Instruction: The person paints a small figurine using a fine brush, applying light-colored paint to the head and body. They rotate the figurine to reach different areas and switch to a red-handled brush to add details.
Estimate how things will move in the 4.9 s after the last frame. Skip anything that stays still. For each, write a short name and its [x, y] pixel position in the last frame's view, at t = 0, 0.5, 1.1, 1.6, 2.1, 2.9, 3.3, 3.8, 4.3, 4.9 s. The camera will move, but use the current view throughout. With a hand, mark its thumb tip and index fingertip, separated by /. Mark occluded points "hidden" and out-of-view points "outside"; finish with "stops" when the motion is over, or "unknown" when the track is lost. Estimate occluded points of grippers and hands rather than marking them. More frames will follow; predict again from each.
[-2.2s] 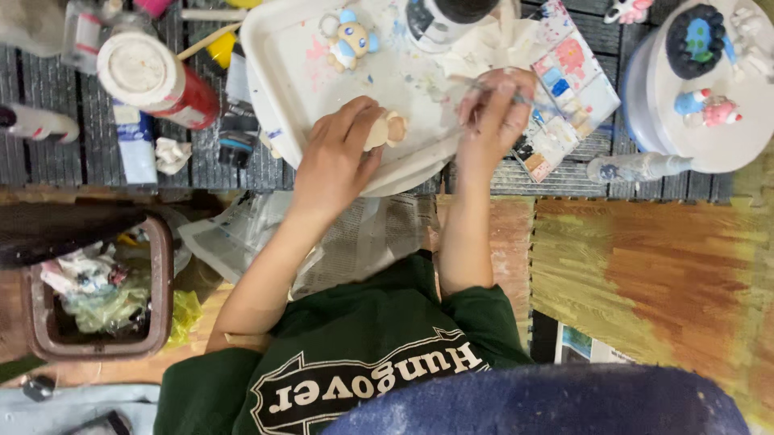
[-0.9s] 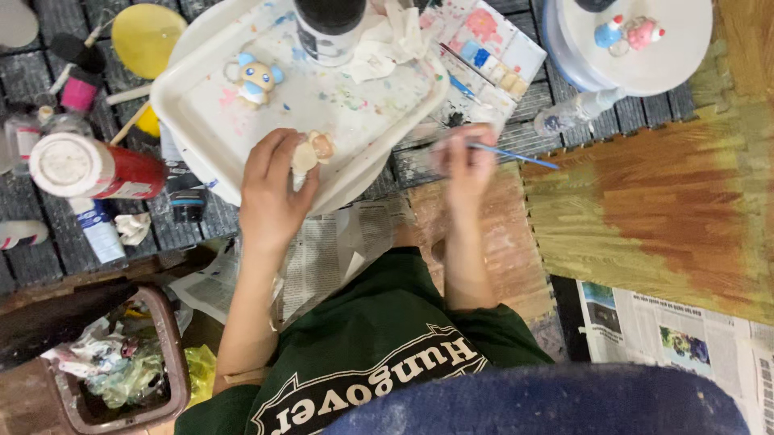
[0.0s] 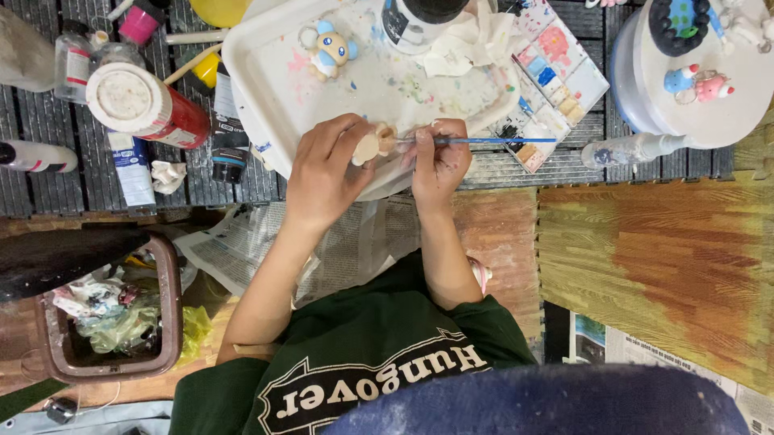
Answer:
fine blue-handled paintbrush: [472, 140] [470, 146] [483, 144] [474, 143] [484, 138] [460, 116] [478, 118] [463, 117] stops
right hand: [424, 132]/[432, 130] [421, 131]/[426, 131] [439, 128]/[441, 131] [430, 130]/[431, 133] [442, 125]/[436, 128] [420, 125]/[415, 130] [430, 124]/[423, 128] [420, 124]/[416, 131] stops

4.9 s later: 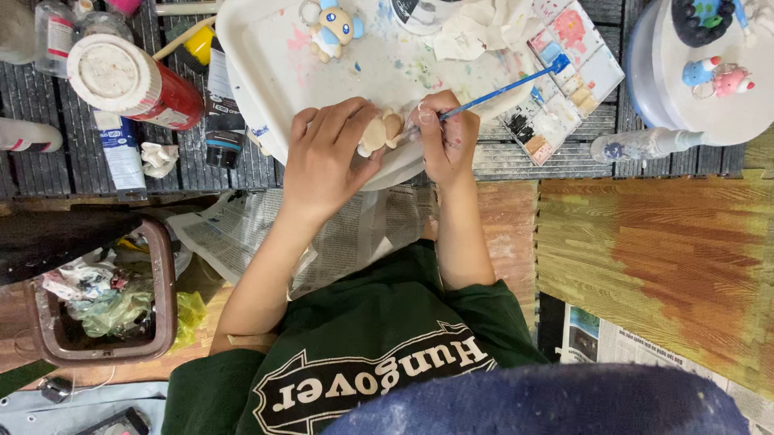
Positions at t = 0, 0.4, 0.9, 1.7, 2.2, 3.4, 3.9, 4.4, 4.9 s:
fine blue-handled paintbrush: [474, 103] [476, 102] [473, 98] [474, 97] [472, 97] [489, 99] [475, 101] stops
right hand: [426, 109]/[421, 116] [435, 105]/[427, 111] [425, 105]/[420, 114] [426, 106]/[420, 110] [422, 108]/[417, 115] [444, 105]/[434, 111] [434, 106]/[426, 114] [430, 104]/[422, 116] [427, 105]/[419, 114]

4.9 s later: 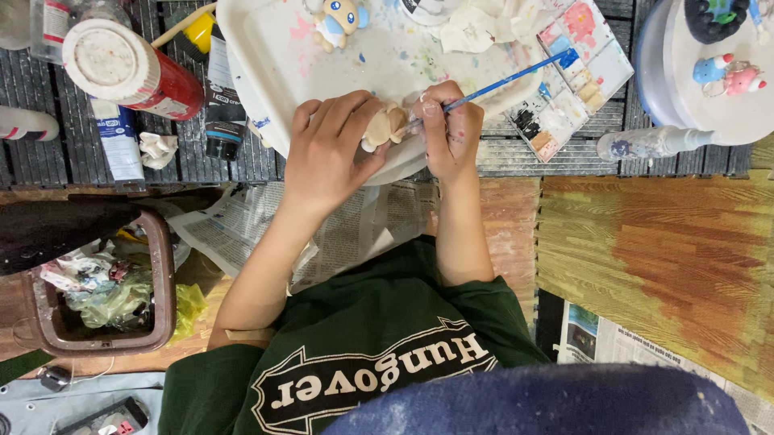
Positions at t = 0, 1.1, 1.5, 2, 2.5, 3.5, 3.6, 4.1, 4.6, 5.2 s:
fine blue-handled paintbrush: [481, 92] [492, 90] [502, 89] [508, 78] [508, 80] [497, 86] [504, 89] [496, 129] stops
right hand: [431, 100]/[423, 109] [443, 99]/[432, 108] [454, 92]/[440, 102] [463, 84]/[452, 85] [457, 84]/[449, 91] [443, 94]/[438, 102] [447, 94]/[445, 97] [436, 110]/[443, 112] [431, 109]/[439, 111] [430, 109]/[437, 115]

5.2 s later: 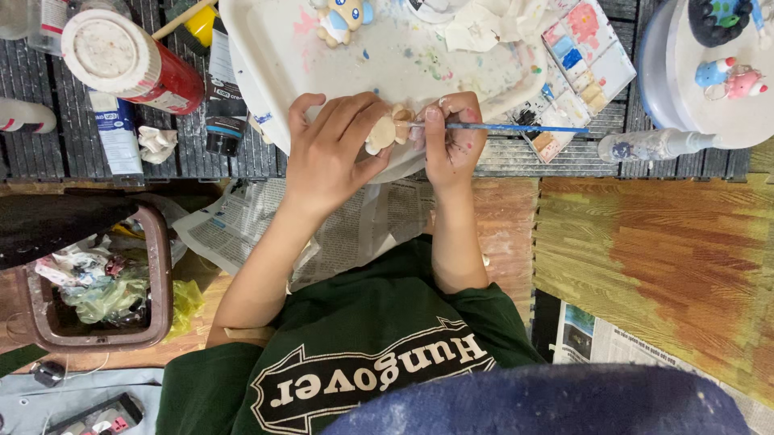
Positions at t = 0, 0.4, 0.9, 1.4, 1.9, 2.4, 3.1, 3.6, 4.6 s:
right hand: [434, 108]/[440, 115] [437, 109]/[442, 119] [437, 111]/[445, 113] [450, 113]/[455, 115] [436, 116]/[445, 117] [434, 114]/[443, 116] [437, 123]/[445, 119] stops

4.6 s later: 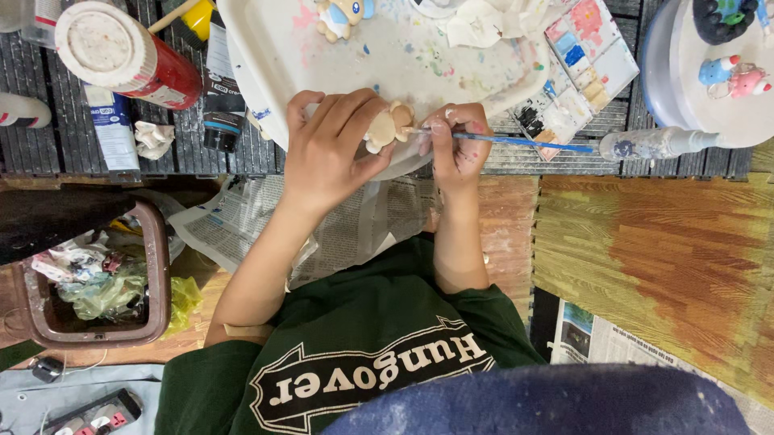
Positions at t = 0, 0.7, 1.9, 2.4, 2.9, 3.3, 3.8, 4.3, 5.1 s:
cream and tan animal figurine: [388, 124] [388, 125] [387, 127] [394, 120] [389, 122] [389, 119] [389, 120] [388, 121] [371, 127]
fine blue-handled paintbrush: [498, 139] [495, 140] [505, 142] [496, 142] [477, 170] [492, 174] [497, 175] [515, 169] [506, 118]
left hand: [386, 144]/[378, 104] [387, 144]/[376, 105] [386, 145]/[375, 106] [385, 141]/[383, 102] [387, 141]/[378, 102] [387, 142]/[379, 101] [387, 143]/[378, 102] [387, 144]/[375, 102] [354, 119]/[356, 104]
right hand: [438, 120]/[447, 119] [435, 123]/[447, 122] [452, 119]/[460, 115] [460, 118]/[468, 114] [441, 141]/[445, 128] [450, 147]/[453, 133] [452, 142]/[449, 130] [477, 136]/[466, 135] [477, 99]/[463, 100]

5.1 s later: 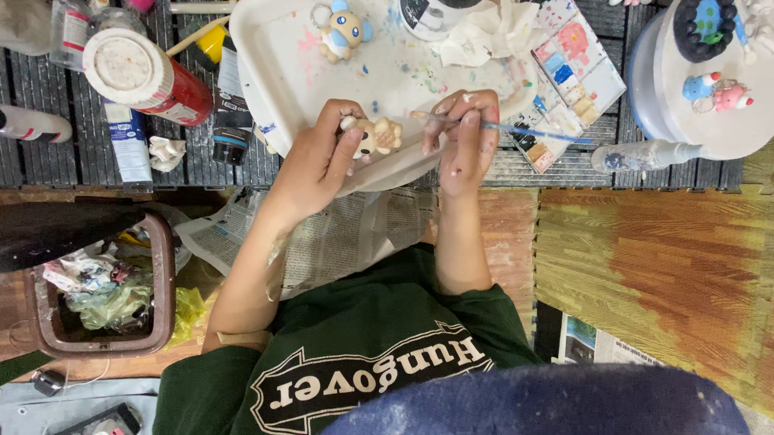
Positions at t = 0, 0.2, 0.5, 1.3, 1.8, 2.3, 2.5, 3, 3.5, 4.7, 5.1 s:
fine blue-handled paintbrush: [502, 128] [502, 119] [495, 128] [481, 137] [481, 138] [482, 135] [483, 135] [488, 136] [485, 139] [483, 143] [493, 139]
right hand: [474, 110]/[462, 112] [478, 106]/[471, 103] [450, 128]/[449, 121] [433, 127]/[435, 124] [428, 129]/[430, 124] [427, 127]/[428, 124] [427, 125]/[430, 124] [440, 126]/[439, 125] [431, 128]/[431, 127] [428, 134]/[427, 130] [451, 128]/[445, 125]

